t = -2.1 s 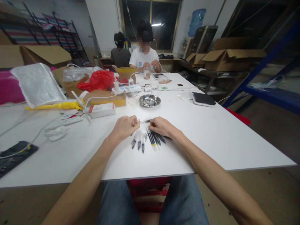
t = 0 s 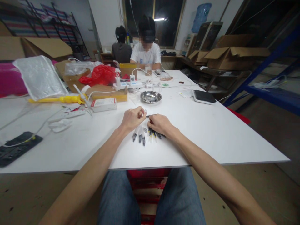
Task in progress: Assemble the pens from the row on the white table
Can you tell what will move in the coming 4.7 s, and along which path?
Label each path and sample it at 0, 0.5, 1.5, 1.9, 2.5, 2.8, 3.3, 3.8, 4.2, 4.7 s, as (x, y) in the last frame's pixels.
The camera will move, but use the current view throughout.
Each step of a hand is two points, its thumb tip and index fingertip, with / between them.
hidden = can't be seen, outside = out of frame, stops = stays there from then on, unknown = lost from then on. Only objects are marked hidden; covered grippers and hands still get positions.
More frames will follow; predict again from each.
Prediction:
clear pen barrel with black clicker: (142, 114) (142, 116) (140, 120) (141, 117) (142, 116) (142, 116) (140, 116) (139, 118) stops
thin black ink refill: (150, 133) (150, 133) (149, 126) (155, 114) (157, 108) (156, 110) (150, 115) (145, 116) stops
left hand: (145, 113)/(144, 115) (145, 116)/(143, 117) (141, 120)/(140, 122) (143, 117)/(141, 117) (142, 117)/(144, 117) (143, 117)/(144, 116) (141, 116)/(142, 116) (142, 116)/(142, 119) (143, 117)/(142, 120) (143, 117)/(143, 120)
right hand: (149, 122)/(151, 124) (151, 122)/(154, 124) (150, 117)/(151, 119) (155, 108)/(155, 112) (160, 101)/(161, 104) (158, 100)/(159, 104) (148, 110)/(152, 117) (150, 133)/(148, 132) (151, 132)/(149, 135) (150, 132)/(147, 134)

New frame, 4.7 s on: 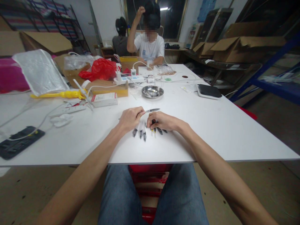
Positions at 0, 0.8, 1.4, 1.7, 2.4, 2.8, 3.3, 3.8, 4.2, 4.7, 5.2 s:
black pen grip section: (168, 125) (168, 125) (168, 125) (168, 125) (168, 125) (168, 125) (165, 122) (169, 115) (149, 103) (152, 106) (150, 107)
right hand: (151, 127)/(148, 129) (150, 128)/(149, 130) (152, 112)/(151, 113) (151, 109)/(150, 110) (147, 109)/(151, 111) (155, 105)/(155, 110) (169, 126)/(168, 125) (172, 116)/(171, 117) (151, 100)/(151, 102) (153, 105)/(152, 106) (154, 106)/(152, 107)

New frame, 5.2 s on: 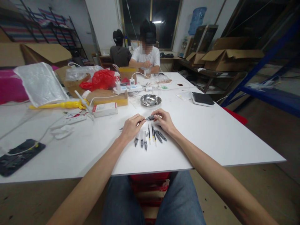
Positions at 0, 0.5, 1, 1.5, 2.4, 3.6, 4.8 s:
clear pen barrel with black clicker: (138, 123) (136, 125) (132, 120) (146, 120) (142, 122) stops
left hand: (146, 120)/(145, 123) (145, 124)/(147, 113) (149, 126)/(157, 111) (147, 121)/(145, 122) (148, 122)/(147, 123) (145, 122)/(145, 121) unknown
right hand: (153, 115)/(152, 116) (148, 121)/(145, 121) (149, 116)/(152, 125) (155, 110)/(159, 123) (150, 116)/(154, 126) (152, 117)/(153, 120) unknown

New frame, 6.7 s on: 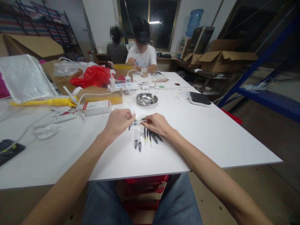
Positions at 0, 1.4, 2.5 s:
thin black ink refill: (145, 135) (145, 135) (157, 116)
left hand: (134, 116)/(130, 121) (136, 117)/(137, 115) (138, 119)/(139, 117)
right hand: (142, 123)/(148, 126) (145, 123)/(147, 125) (155, 104)/(157, 111)

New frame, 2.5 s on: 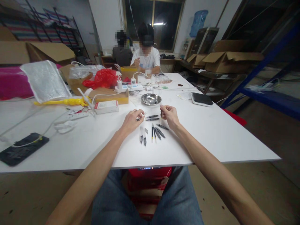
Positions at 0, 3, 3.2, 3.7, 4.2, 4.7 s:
thin black ink refill: (161, 114) (147, 113) (145, 111) (144, 113) stops
left hand: (143, 117)/(144, 116) (146, 115)/(144, 119) (143, 114)/(143, 118) (141, 116)/(141, 120) stops
right hand: (159, 104)/(161, 110) outside (153, 124)/(153, 125) (145, 136)/(147, 127) (145, 134)/(147, 131) (147, 128)/(148, 126)

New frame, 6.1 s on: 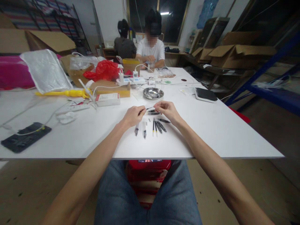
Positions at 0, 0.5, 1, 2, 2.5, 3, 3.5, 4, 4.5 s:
black pen grip section: (164, 121) (164, 121) (164, 121) (164, 120) (161, 112) (160, 111) (159, 109) (155, 110) hidden
left hand: (146, 111)/(144, 116) (146, 112)/(144, 117) (147, 113)/(144, 117) (150, 112)/(152, 112) (151, 114)/(152, 116) (151, 113)/(152, 115) (151, 112)/(152, 114) (150, 114)/(150, 112) (153, 117)/(161, 103)
right hand: (154, 108)/(155, 108) (154, 108)/(155, 107) (153, 110)/(153, 110) (161, 121)/(162, 118) (159, 113)/(157, 114) (157, 112)/(156, 112) (157, 110)/(156, 109) (154, 111)/(153, 110) (150, 110)/(150, 115)

